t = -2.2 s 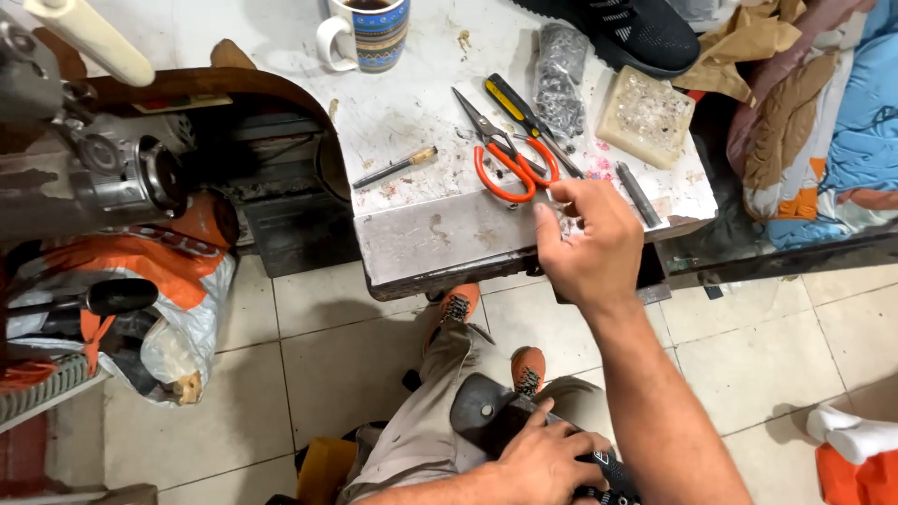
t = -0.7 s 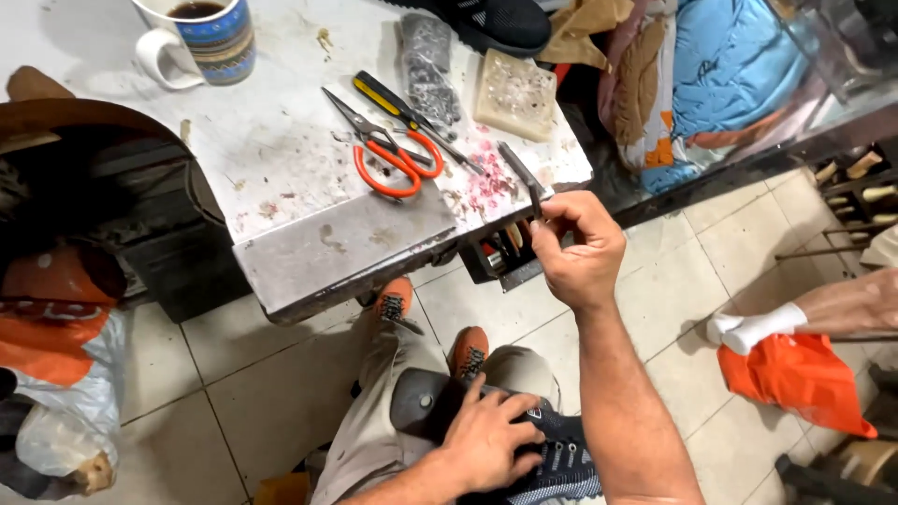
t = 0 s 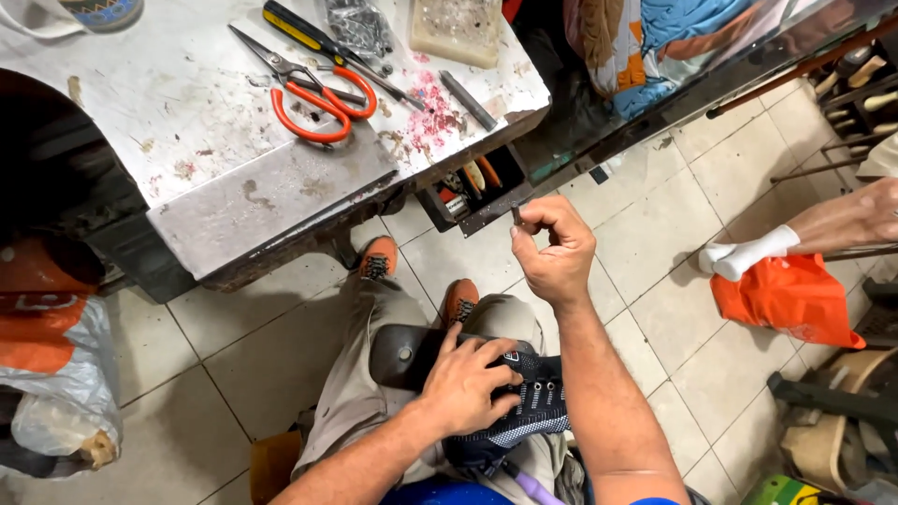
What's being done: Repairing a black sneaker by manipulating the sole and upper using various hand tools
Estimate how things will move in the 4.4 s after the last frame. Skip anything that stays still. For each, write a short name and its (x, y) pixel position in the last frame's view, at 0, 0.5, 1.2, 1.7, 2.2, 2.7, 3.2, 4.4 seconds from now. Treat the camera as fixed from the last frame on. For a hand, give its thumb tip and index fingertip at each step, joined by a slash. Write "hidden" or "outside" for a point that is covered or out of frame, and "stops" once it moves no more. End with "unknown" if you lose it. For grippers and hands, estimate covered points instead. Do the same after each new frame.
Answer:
slim metal setting punch: (334, 93) (334, 93) (334, 93) (327, 82) (318, 70) (581, 351) (561, 393) (533, 390)
orange-handled scissors: (306, 88) (306, 88) (306, 88) (306, 88) (272, 75) hidden hidden (273, 81)
left hand: (518, 400)/(515, 382) (514, 400)/(513, 380) (517, 399)/(518, 382) (519, 397)/(516, 382) (515, 395)/(513, 377) (517, 404)/(516, 379) (519, 401)/(520, 378) (534, 390)/(530, 386)
right hand: (518, 223)/(522, 220) (525, 229)/(521, 228) (440, 173)/(438, 179) (348, 83)/(341, 94) (342, 69)/(326, 75) (617, 365)/(610, 348) (563, 390)/(565, 383) (425, 237)/(427, 210)

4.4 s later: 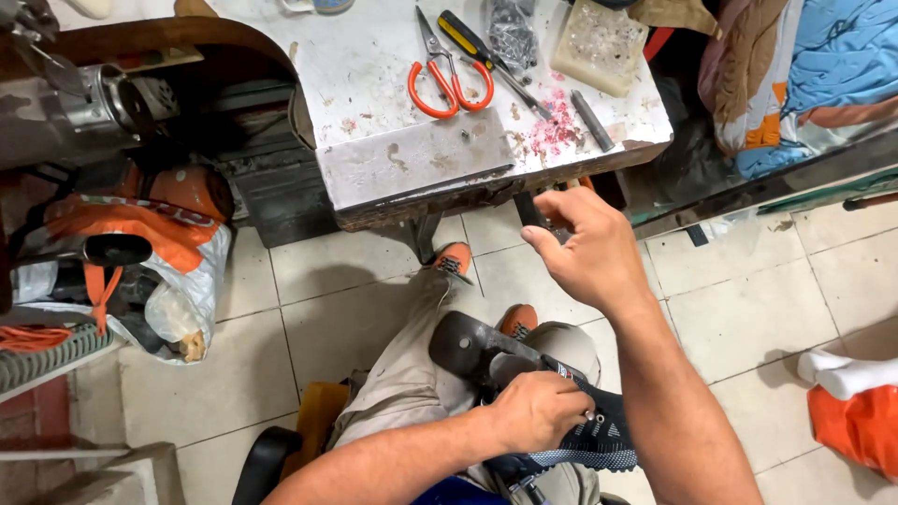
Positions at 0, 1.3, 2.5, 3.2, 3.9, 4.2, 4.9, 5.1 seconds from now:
black knit sneaker: (582, 428) (604, 439) (602, 435) (581, 429) stops
purple-handled hammer: hidden outside outside (653, 464) (658, 469) (657, 469) (647, 466) (647, 466)
slim metal setting punch: (588, 415) (589, 390) (597, 413) (605, 418) stops
left hand: (589, 414)/(585, 410) (596, 411)/(599, 409) (604, 424)/(594, 418) (578, 410)/(590, 409) (578, 391)/(597, 390) stops
right hand: (529, 232)/(537, 208) outside outside (625, 425)/(634, 436) (644, 428)/(659, 457) (638, 428)/(652, 457) (634, 427)/(637, 455) (632, 426)/(636, 455)

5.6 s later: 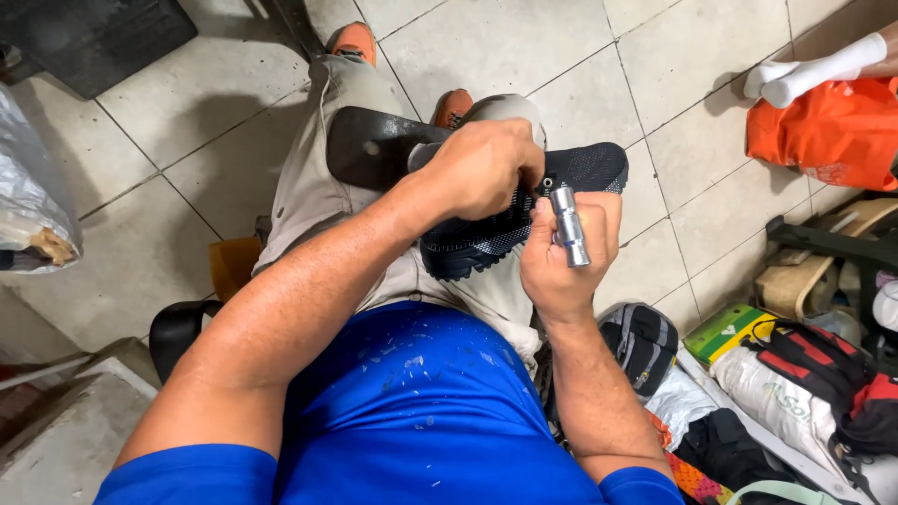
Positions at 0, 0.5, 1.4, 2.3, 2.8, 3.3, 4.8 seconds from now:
black knit sneaker: (516, 213) (537, 203) (544, 208) (514, 209) (517, 206) (513, 210) (526, 210)
purple-handled hammer: (567, 231) (602, 253) (579, 311) (523, 300) stops
slim metal setting punch: (535, 188) (526, 184) (536, 165) (547, 175) (571, 185) (566, 188) (561, 194)
left hand: (512, 174)/(527, 186) (530, 187)/(524, 192) (536, 189)/(529, 182) (518, 190)/(512, 185) (519, 171)/(527, 163) (517, 174)/(527, 164) (521, 195)/(539, 180)
right hand: (550, 194)/(556, 227) (557, 224)/(577, 241) (546, 292)/(565, 302) (541, 173)/(549, 149) (570, 183)/(581, 176) (560, 185)/(575, 181) (541, 184)/(553, 183)

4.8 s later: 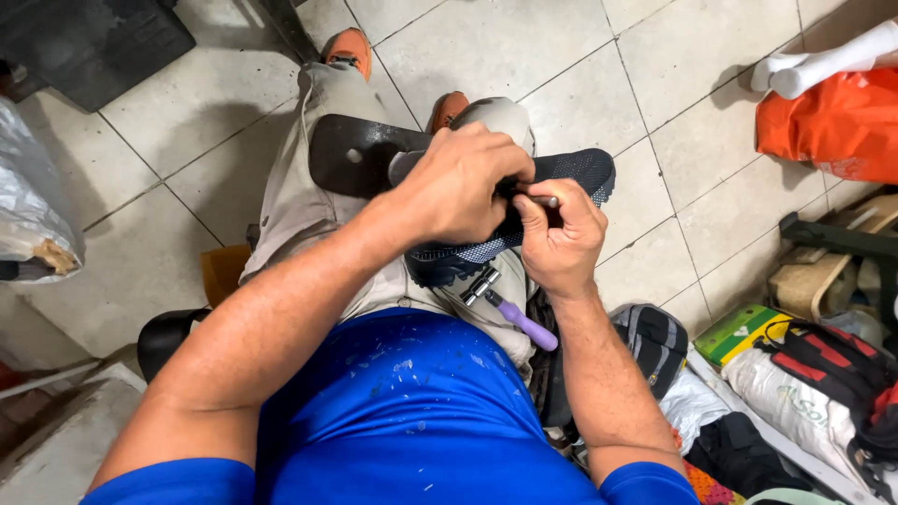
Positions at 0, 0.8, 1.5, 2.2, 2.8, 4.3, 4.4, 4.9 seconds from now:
black knit sneaker: (508, 217) (526, 208) (524, 213) (520, 210) (520, 212) (514, 211) (499, 221) (498, 214)
purple-handled hammer: (508, 309) (505, 306) (591, 228) (722, 243) (731, 271) (498, 316) stops
slim metal setting punch: (540, 201) (518, 193) (527, 190) (524, 190) (527, 188) (522, 189) (517, 198) (523, 198)
left hand: (503, 202)/(520, 186) (522, 195)/(514, 188) (530, 196)/(519, 185) (524, 195)/(519, 183) (525, 194)/(518, 183) (516, 192)/(514, 177) (501, 197)/(521, 158) (498, 187)/(518, 167)
right hand: (520, 191)/(532, 190) (506, 318)/(519, 304) (602, 267)/(598, 222) (701, 286)/(660, 293) (601, 274)/(600, 250) (526, 242)/(555, 201) (510, 205)/(516, 169) (501, 192)/(512, 185)

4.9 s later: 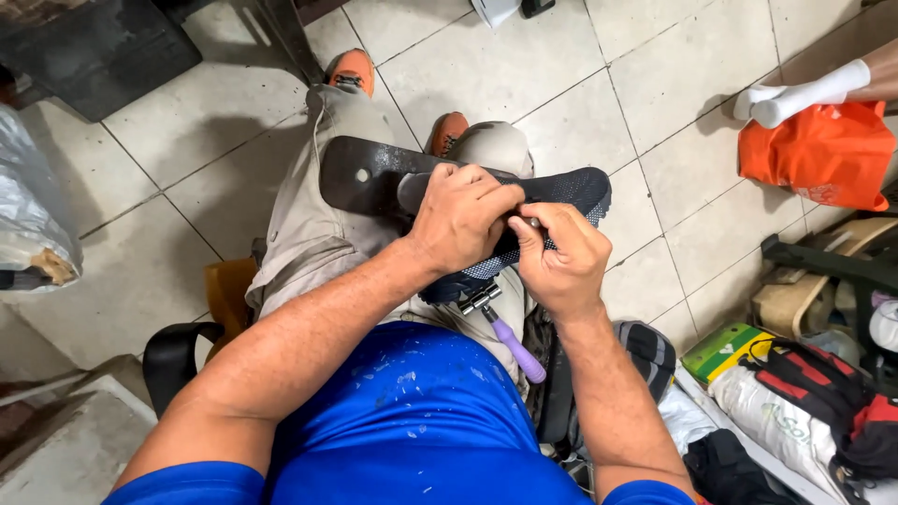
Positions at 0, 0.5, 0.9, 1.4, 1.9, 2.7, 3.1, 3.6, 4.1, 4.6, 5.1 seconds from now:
black knit sneaker: (505, 236) (526, 228) (523, 229) (522, 230) (529, 227) (522, 228) (514, 222) (509, 216) (514, 228) (519, 230) (500, 231)
purple-handled hammer: (502, 330) (534, 335) (612, 243) (575, 263) (495, 329) (506, 326) stops
slim metal setting punch: (530, 222) (530, 211) (529, 207) (525, 219) (533, 208) outside outside hidden hidden hidden hidden
left hand: (506, 210)/(525, 192) (518, 216)/(514, 211) (521, 213)/(520, 206) (523, 213)/(515, 214) (516, 213)/(516, 213) (510, 213)/(515, 190) (503, 206)/(502, 199) (469, 211)/(482, 203) (465, 205)/(462, 188) stops
right hand: (511, 216)/(522, 209) (539, 359)/(534, 339) (624, 293)/(627, 254) (589, 308)/(593, 271) (517, 331)/(533, 302) outside outside (504, 134)/(521, 65) (561, 242)/(564, 179) (584, 202)/(595, 175) (484, 286)/(505, 224)

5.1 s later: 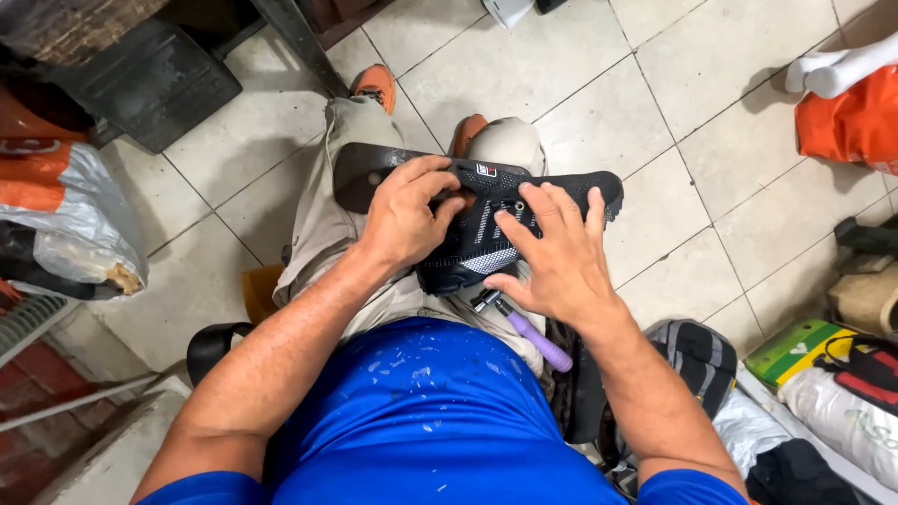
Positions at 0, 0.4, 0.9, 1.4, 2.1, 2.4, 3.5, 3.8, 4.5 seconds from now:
slim metal setting punch: hidden hidden outside outside hidden hidden (548, 205) (536, 206) (528, 208)
left hand: (461, 200)/(457, 185) (425, 180)/(424, 175) outside outside outside unknown
right hand: (483, 280)/(501, 217) (487, 288)/(494, 212) (480, 291)/(506, 210) (484, 289)/(505, 209) (488, 285)/(500, 206) (497, 290)/(502, 208) (551, 204)/(557, 191) (540, 206)/(549, 194) (531, 209)/(541, 201)

